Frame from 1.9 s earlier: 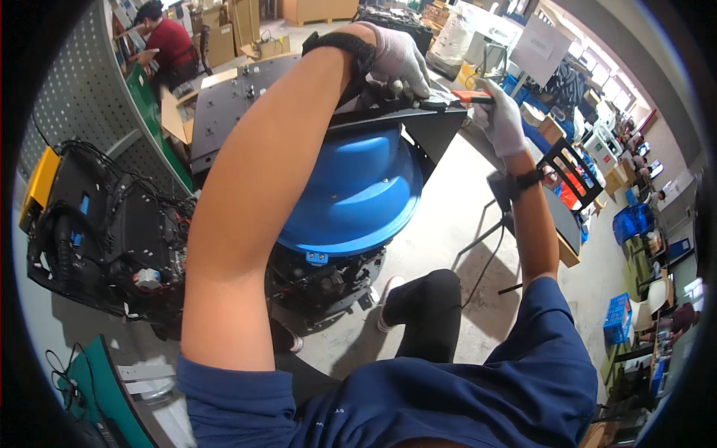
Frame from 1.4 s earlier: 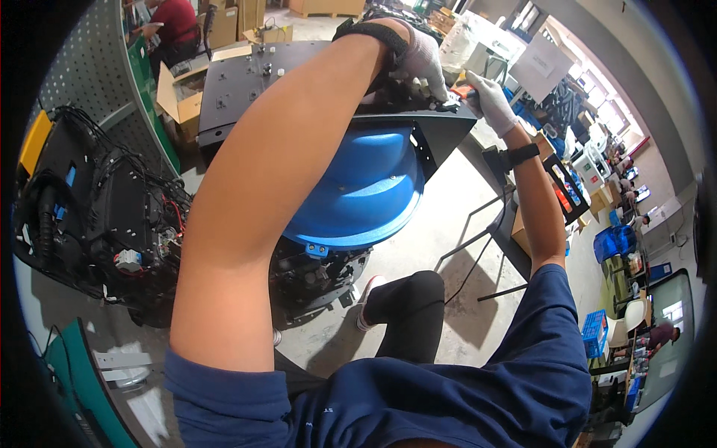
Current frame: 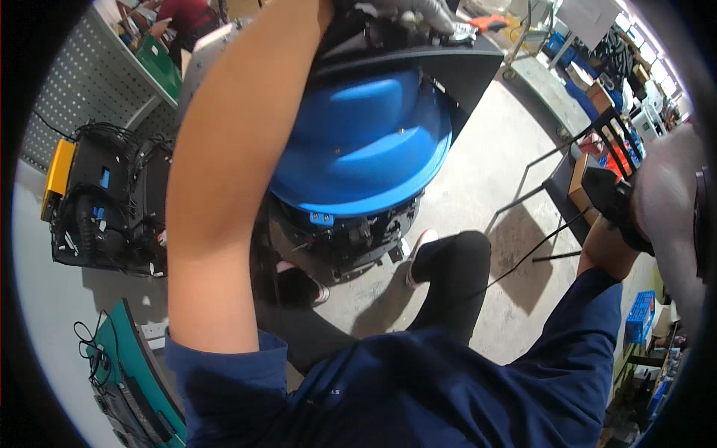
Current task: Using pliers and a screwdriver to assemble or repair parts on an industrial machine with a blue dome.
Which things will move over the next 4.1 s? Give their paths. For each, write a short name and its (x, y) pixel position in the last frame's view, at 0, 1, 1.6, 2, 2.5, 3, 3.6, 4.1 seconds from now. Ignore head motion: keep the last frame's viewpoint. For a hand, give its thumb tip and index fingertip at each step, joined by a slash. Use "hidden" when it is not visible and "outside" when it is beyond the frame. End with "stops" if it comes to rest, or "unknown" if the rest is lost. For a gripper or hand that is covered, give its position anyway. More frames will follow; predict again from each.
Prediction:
adjustable wrench with orange and black handle: (479, 25) (450, 14) (492, 0) (513, 41) (507, 44) (500, 45) (434, 6) outside
left hand: (448, 29)/(444, 29) (446, 37)/(420, 31) (458, 11)/(449, 7) (457, 30)/(461, 25) (448, 33)/(453, 29) (438, 36)/(440, 27) (446, 41)/(413, 30) (456, 3)/(432, 5)

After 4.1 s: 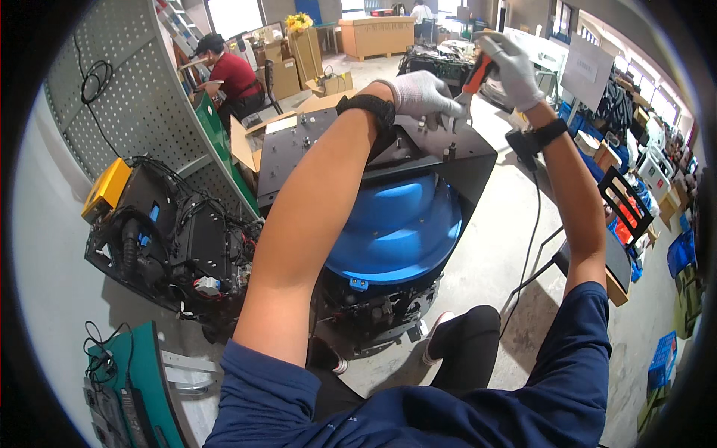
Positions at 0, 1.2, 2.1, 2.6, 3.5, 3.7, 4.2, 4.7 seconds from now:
adjustable wrench with orange and black handle: (473, 84) (510, 161) (504, 164) (500, 164) (466, 116) (460, 114) (482, 100) (512, 147)
left hand: (463, 114)/(447, 114) (467, 139)/(468, 135) (462, 142)/(463, 141) (457, 143)/(462, 137) (452, 144)/(443, 130) (450, 145)/(438, 137) (460, 127)/(454, 119) (474, 132)/(474, 129)
right hand: (487, 42)/(479, 38) (547, 167)/(550, 162) (540, 166)/(544, 169) (536, 166)/(542, 175) (461, 80)/(463, 92) (452, 78)/(452, 89) (493, 52)/(486, 61) (549, 142)/(543, 141)

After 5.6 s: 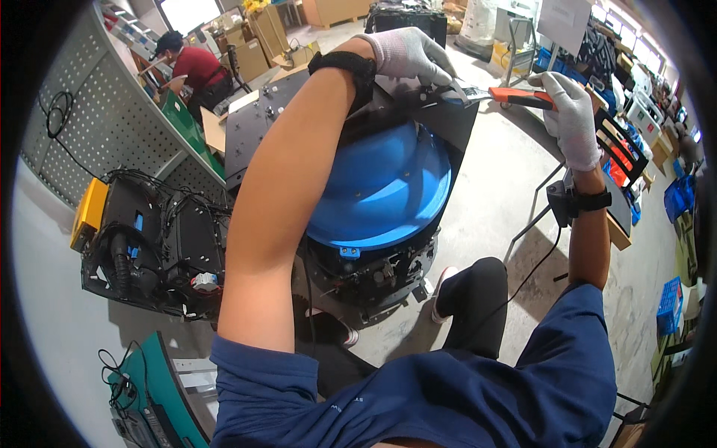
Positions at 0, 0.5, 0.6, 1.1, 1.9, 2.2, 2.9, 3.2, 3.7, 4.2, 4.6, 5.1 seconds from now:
adjustable wrench with orange and black handle: (499, 94) (490, 88) (487, 87) (481, 81) (440, 59) (433, 40) (502, 99) (496, 90) (492, 87) (482, 81) (448, 60) (455, 57)
left hand: (446, 83)/(450, 76) (443, 79)/(439, 77) (443, 77)/(438, 75) (440, 80)/(434, 79) (443, 71)/(422, 70) (439, 57)/(415, 74) (449, 88)/(449, 80) (446, 93)/(448, 78) (435, 84)/(439, 75) (429, 83)/(435, 76) (427, 84)/(429, 69) (436, 81)/(430, 71)
right hand: (550, 76)/(535, 73) (533, 103)/(528, 74) (532, 99)/(524, 67) (521, 78)/(514, 55) (436, 42)/(430, 36) (435, 2)/(430, 8) (560, 84)/(554, 75) (545, 75)/(542, 72) (554, 76)/(545, 66) (535, 59)/(525, 55) (456, 31)/(448, 34) (457, 21)/(457, 33)

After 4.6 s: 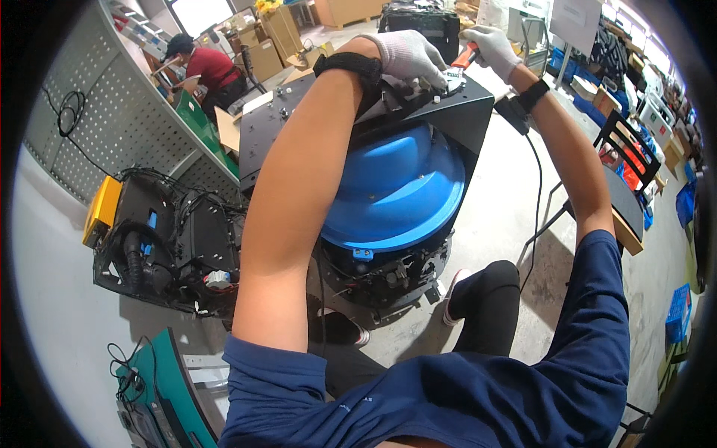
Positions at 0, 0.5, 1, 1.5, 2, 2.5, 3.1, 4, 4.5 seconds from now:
adjustable wrench with orange and black handle: (462, 62) (469, 59) (471, 71) (466, 77) (467, 80) (467, 82) (467, 81) (453, 56) (502, 78)
left hand: (441, 85)/(442, 71) (450, 83)/(443, 73) (446, 83)/(440, 74) (446, 84)/(443, 74) (447, 83)/(448, 75) (445, 80)/(448, 74) (448, 80)/(447, 73) (445, 71)/(431, 65) (455, 81)/(457, 77)
right hand: (468, 32)/(461, 35) (469, 21)/(470, 34) (474, 59)/(495, 58) (463, 72)/(499, 69) (464, 75)/(504, 75) (458, 78)/(497, 76) (461, 74)/(500, 78) (431, 38)/(440, 38) (506, 65)/(496, 40)

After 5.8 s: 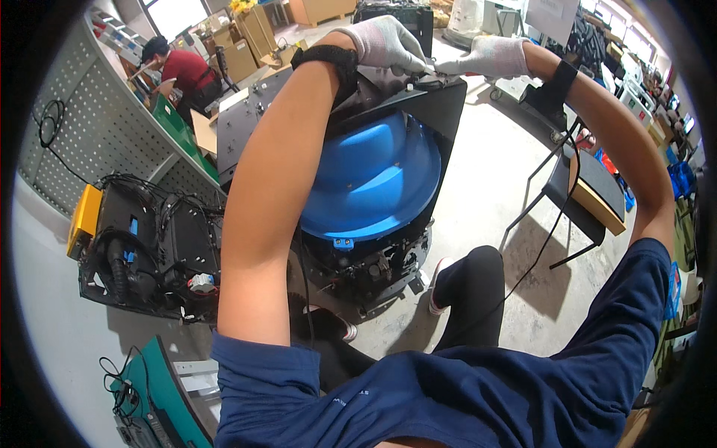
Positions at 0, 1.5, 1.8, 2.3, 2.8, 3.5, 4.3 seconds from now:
adjustable wrench with orange and black handle: (451, 74) (470, 96) (467, 99) (467, 113) (477, 113) (439, 93) (405, 47)
left hand: (424, 71)/(422, 65) (417, 92)/(413, 95) (416, 109)/(410, 92) (424, 110)/(410, 100) (428, 106)/(418, 99) (431, 105)/(401, 97) (428, 105)/(386, 76)
right hand: (444, 70)/(490, 78) (511, 82)/(492, 94) (508, 92)/(493, 108) (504, 118)/(501, 126) (511, 109)/(516, 125) (441, 79)/(437, 83) (392, 8)/(390, 19)

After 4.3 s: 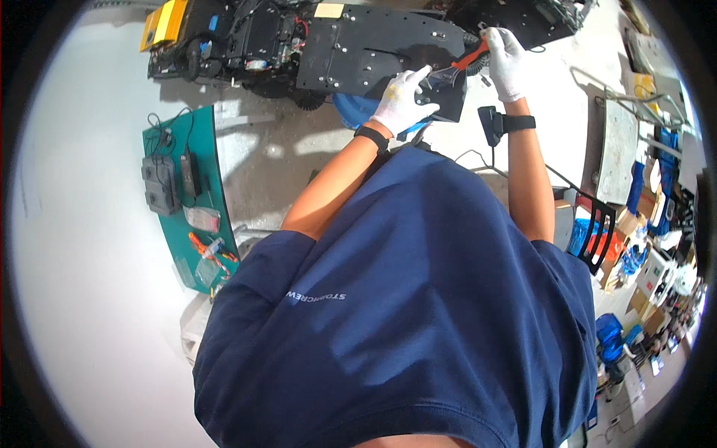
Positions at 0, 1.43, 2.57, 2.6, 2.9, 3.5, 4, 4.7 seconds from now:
adjustable wrench with orange and black handle: (460, 65) (457, 137) (448, 134) (448, 133) (451, 140) (468, 119) (437, 67) (471, 114)
left hand: (433, 107)/(429, 71) (428, 107)/(435, 96) (427, 105)/(435, 97) (427, 104)/(435, 97) (428, 105)/(435, 97) (428, 108)/(434, 92) (436, 104)/(424, 74) (431, 111)/(434, 86)
right hand: (488, 32)/(483, 32) (475, 162)/(476, 153) (436, 115)/(442, 138) (436, 116)/(442, 139) (453, 140)/(450, 139) (477, 126)/(477, 129) (446, 56)/(444, 47) (478, 121)/(484, 129)

